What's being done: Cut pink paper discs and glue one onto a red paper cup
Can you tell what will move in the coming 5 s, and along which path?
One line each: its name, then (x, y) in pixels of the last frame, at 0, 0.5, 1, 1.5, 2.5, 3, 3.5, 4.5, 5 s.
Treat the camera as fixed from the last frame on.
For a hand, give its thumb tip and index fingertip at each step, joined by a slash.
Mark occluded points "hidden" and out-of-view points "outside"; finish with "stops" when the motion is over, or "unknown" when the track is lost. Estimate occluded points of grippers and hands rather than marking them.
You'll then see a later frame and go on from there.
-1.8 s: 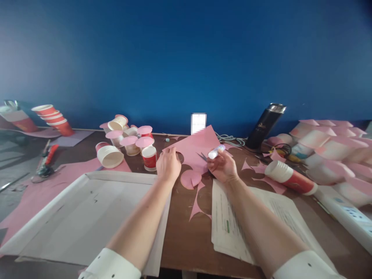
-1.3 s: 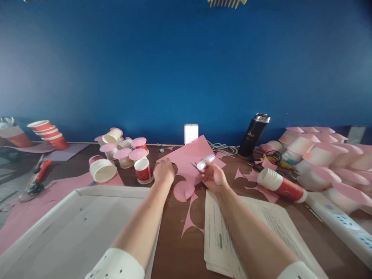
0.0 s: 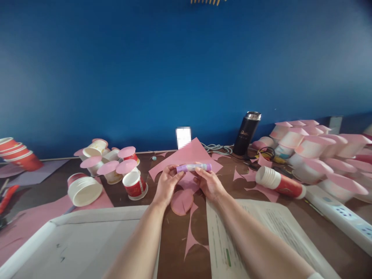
white and purple glue stick: (199, 167) (199, 167) (197, 168) (198, 169) (230, 167) (222, 157) stops
purple glue stick cap: (182, 168) (182, 169) (181, 170) (183, 171) (203, 161) (213, 156) stops
slit pink paper disc: (182, 202) (182, 202) (182, 202) (182, 202) (182, 203) (182, 202) (186, 165) (184, 168) (185, 168)
left hand: (182, 173)/(177, 167) (183, 173)/(178, 167) (184, 175)/(180, 168) (185, 176)/(182, 169) (182, 196)/(177, 191) (183, 191)/(178, 188) (175, 169)/(179, 170) (183, 174)/(182, 176) (183, 174)/(183, 175)
right hand: (198, 168)/(197, 163) (197, 169)/(196, 166) (194, 170)/(193, 170) (193, 172)/(193, 173) (210, 160)/(208, 165) (188, 199)/(190, 187) (196, 169)/(195, 171) (188, 172)/(191, 179) (187, 173)/(189, 178)

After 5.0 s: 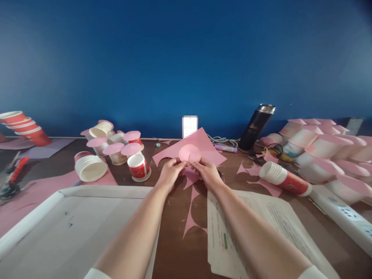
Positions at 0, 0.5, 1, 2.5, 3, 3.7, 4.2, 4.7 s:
left hand: (188, 161)/(187, 162) (188, 161)/(187, 162) (189, 161)/(187, 163) (194, 167)/(189, 163) (194, 167)/(189, 163) (193, 167)/(188, 162) (191, 164)/(185, 160) (187, 160)/(185, 161)
right hand: (192, 159)/(193, 166) (192, 160)/(192, 166) (191, 160)/(192, 166) (197, 155)/(198, 162) (195, 158)/(195, 160) (197, 155)/(197, 159) (195, 157)/(195, 158) (190, 160)/(191, 164)

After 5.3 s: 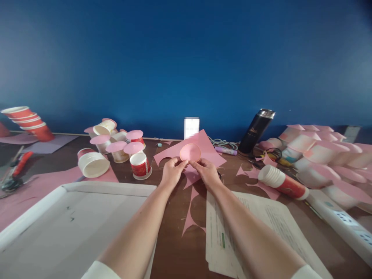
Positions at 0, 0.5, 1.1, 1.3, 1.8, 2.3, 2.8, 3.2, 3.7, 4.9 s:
slit pink paper disc: (190, 153) (191, 154) (193, 155) (195, 156) (196, 157) (195, 156) (196, 157) (193, 158) (187, 163) (189, 160)
left hand: (189, 160)/(187, 161) (189, 161)/(187, 162) (193, 163)/(189, 160) (195, 165)/(190, 161) (196, 165)/(191, 161) (194, 165)/(188, 161) (195, 165)/(189, 161) (194, 165)/(191, 168) (181, 161)/(182, 159) (188, 162)/(185, 164)
right hand: (191, 160)/(192, 164) (191, 161)/(192, 164) (196, 156)/(194, 160) (196, 156)/(195, 160) (197, 156)/(196, 160) (197, 155)/(196, 160) (196, 157)/(196, 159) (194, 158)/(194, 161) (205, 152)/(199, 154) (194, 163)/(192, 153)

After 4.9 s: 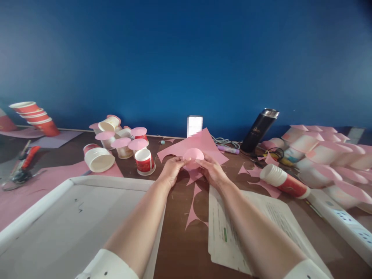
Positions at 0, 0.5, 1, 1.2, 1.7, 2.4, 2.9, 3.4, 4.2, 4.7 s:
slit pink paper disc: (193, 157) (200, 155) (196, 157) (195, 156) (194, 157) (193, 157) (191, 156) (200, 150) (185, 165) (185, 165)
left hand: (192, 159)/(189, 161) (196, 162)/(194, 156) (192, 157)/(189, 161) (190, 157)/(187, 160) (189, 155)/(188, 158) (188, 155)/(189, 159) (191, 159)/(188, 160) (187, 153)/(183, 151) unknown
right hand: (198, 160)/(195, 151) (202, 156)/(200, 151) (198, 158)/(196, 150) (198, 158)/(196, 151) (198, 158)/(197, 149) (197, 158)/(196, 150) (197, 158)/(196, 151) (207, 154)/(207, 152) (198, 160)/(195, 154) (228, 151)/(225, 148)

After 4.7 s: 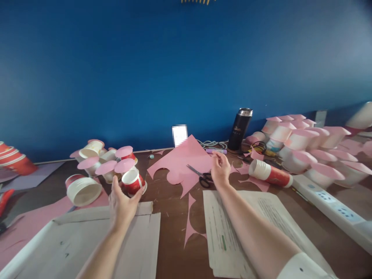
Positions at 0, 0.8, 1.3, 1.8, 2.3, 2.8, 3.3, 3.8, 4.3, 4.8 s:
red paper cup with handle: (133, 183) (177, 202) stops
slim white glue pen: hidden hidden hidden hidden hidden (168, 151) (186, 162) (191, 165) (206, 159) (203, 160)
left hand: (144, 186)/(118, 174) (177, 214)/(164, 181) (161, 158)/(163, 156) (167, 158)/(166, 161) (163, 163)/(163, 162) (164, 162)/(163, 161) (176, 172)/(179, 168) (175, 176)/(178, 175) (160, 172)/(161, 170) (158, 173)/(156, 171)
right hand: (214, 155)/(212, 153) (204, 159)/(201, 158) (203, 160)/(199, 158) (202, 160)/(199, 158) (202, 161)/(198, 158) (203, 161)/(199, 157) (185, 168)/(184, 164) (190, 163)/(189, 168) (201, 159)/(199, 167) (199, 160)/(196, 166)

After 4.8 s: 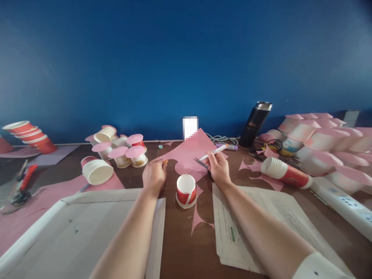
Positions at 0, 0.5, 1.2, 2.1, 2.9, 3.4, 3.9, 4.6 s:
slim white glue pen: (214, 152) (213, 152) (203, 156) (196, 160) (166, 153) stops
printed white paper sheets: (255, 226) (255, 226) (255, 226) (255, 226) (248, 212) (245, 207) (248, 227) (256, 227)
left hand: (167, 162)/(165, 160) (159, 161)/(159, 158) (179, 163)/(180, 161) (182, 165)/(185, 164) (164, 159)/(159, 151) (160, 159)/(160, 153) (160, 159)/(161, 153) (231, 237)/(230, 242)
right hand: (210, 152)/(206, 158) (208, 152)/(205, 160) (197, 155)/(193, 160) (187, 161)/(186, 165) unknown

